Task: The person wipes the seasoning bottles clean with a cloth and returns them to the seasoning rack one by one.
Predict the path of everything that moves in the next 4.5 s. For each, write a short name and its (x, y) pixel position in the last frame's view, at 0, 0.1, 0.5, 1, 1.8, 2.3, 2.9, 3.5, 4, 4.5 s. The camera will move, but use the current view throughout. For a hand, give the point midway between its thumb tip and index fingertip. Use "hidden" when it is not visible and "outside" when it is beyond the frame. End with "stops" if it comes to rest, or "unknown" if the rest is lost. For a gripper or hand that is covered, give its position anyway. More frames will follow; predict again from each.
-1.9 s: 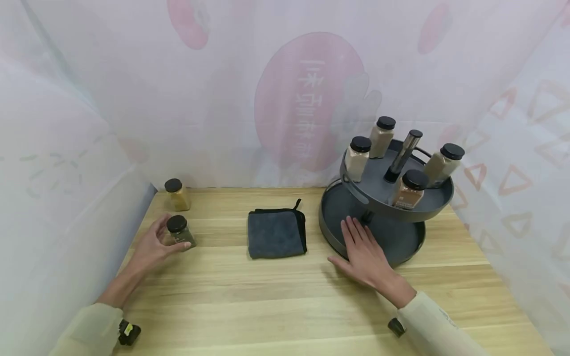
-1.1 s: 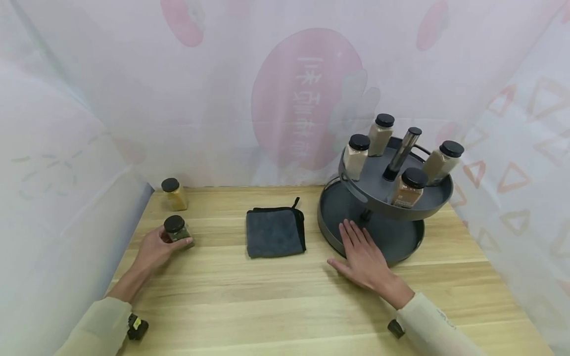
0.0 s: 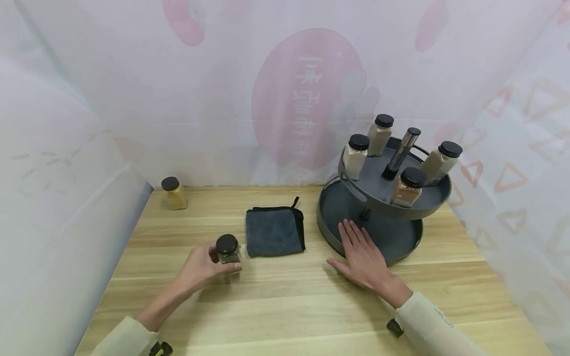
black-lidded jar of green herbs: (229, 252) (235, 258) (249, 274) (252, 280) (254, 282) (253, 282) (253, 282) (255, 282) (254, 282) (252, 271)
left hand: (229, 261) (236, 266) (252, 279) (255, 286) (257, 287) (256, 288) (256, 288) (257, 289) (257, 289) (253, 277)

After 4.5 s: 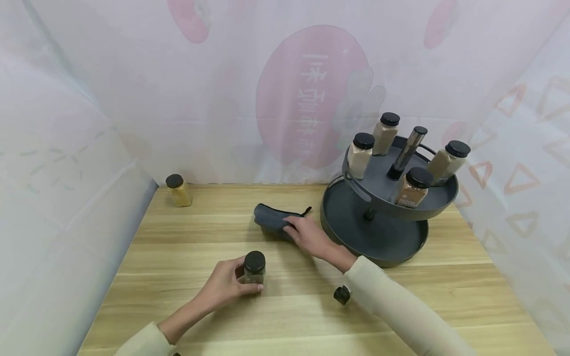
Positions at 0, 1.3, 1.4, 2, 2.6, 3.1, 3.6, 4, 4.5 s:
black-lidded jar of green herbs: (255, 269) (262, 252) (264, 251) (270, 246) (272, 244) stops
dark gray cloth: (279, 221) (280, 233) (279, 232) (284, 229) (290, 237) (291, 239) (290, 232) stops
left hand: (256, 275) (242, 263) (243, 262) (246, 257) (245, 254) (246, 254) stops
right hand: (275, 224) (276, 234) (276, 236) (282, 237) stops

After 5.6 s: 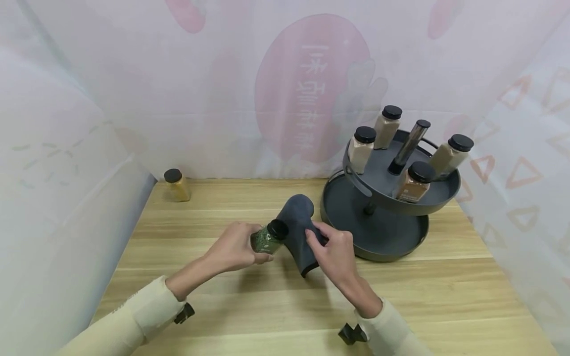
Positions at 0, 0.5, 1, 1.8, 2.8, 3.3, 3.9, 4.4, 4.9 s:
black-lidded jar of green herbs: (269, 237) (264, 246) (263, 254) (260, 262) (258, 262) (257, 255) (272, 238) (277, 236) (280, 236)
left hand: (262, 253) (262, 255) (263, 262) (261, 268) (257, 267) (256, 260) (270, 244) (276, 243) (279, 243)

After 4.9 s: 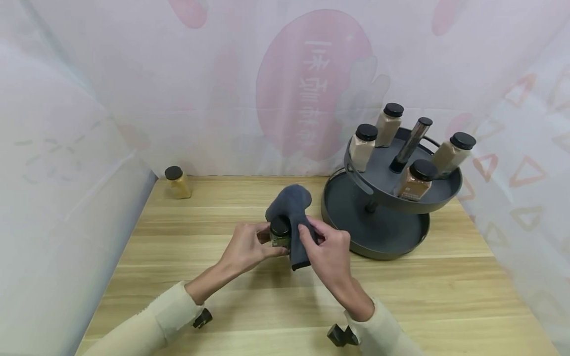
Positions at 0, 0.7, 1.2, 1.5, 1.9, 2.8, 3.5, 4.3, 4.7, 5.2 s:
black-lidded jar of green herbs: (281, 233) (280, 233) (276, 230) (275, 236) (277, 232) (276, 233) (274, 227) (268, 229) (262, 236) (259, 247)
dark gray cloth: (295, 222) (294, 240) (293, 239) (290, 219) (293, 241) (290, 226) (290, 232) (283, 252) (293, 243) (299, 238)
left hand: (279, 241) (278, 239) (273, 239) (274, 242) (273, 240) (273, 241) (273, 235) (266, 239) (262, 247) (259, 254)
right hand: (292, 222) (289, 227) (285, 229) (290, 222) (286, 229) (287, 223) (284, 226) (281, 238) (294, 231) (304, 225)

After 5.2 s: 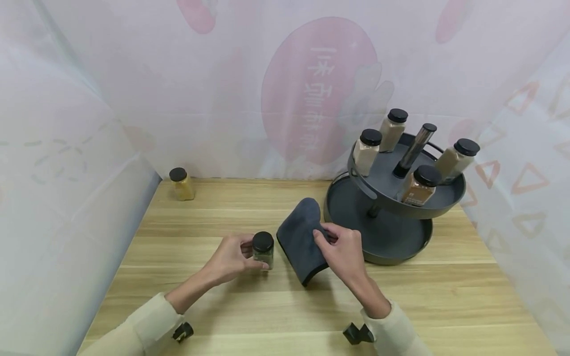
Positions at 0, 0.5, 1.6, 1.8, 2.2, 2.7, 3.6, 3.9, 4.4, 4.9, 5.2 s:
black-lidded jar of green herbs: (263, 249) (262, 256) (260, 258) (259, 257) (260, 257) (267, 258) (272, 247) (275, 241) (277, 239) stops
dark gray cloth: (303, 241) (304, 241) (302, 243) (302, 244) (301, 244) (297, 248) (291, 242) (292, 247) (293, 247) (294, 248) (291, 231)
left hand: (262, 256) (260, 261) (259, 263) (257, 258) (257, 261) (266, 262) (270, 253) (273, 247) stops
right hand: (307, 228) (309, 228) (305, 232) (305, 232) (304, 232) (299, 236) (287, 238) (284, 239) (287, 237) (287, 237) (287, 231)

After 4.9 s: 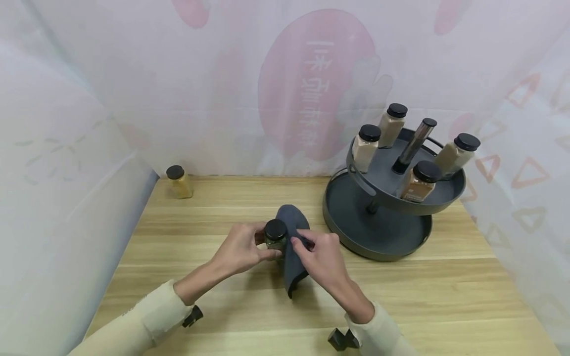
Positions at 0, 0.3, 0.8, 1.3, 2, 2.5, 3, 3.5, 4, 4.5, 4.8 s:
black-lidded jar of green herbs: (276, 236) (274, 235) (275, 233) (276, 233) (277, 230) (276, 229) (275, 229) (273, 231) (273, 231) (265, 234) (265, 238)
dark gray cloth: (292, 246) (290, 229) (290, 227) (291, 228) (294, 241) (293, 240) (291, 230) (290, 225) (290, 250) (296, 250) (305, 243)
right hand: (285, 235) (286, 229) (286, 229) (288, 227) (286, 237) (287, 233) (287, 229) (288, 225) (283, 238) (297, 234) (309, 229)

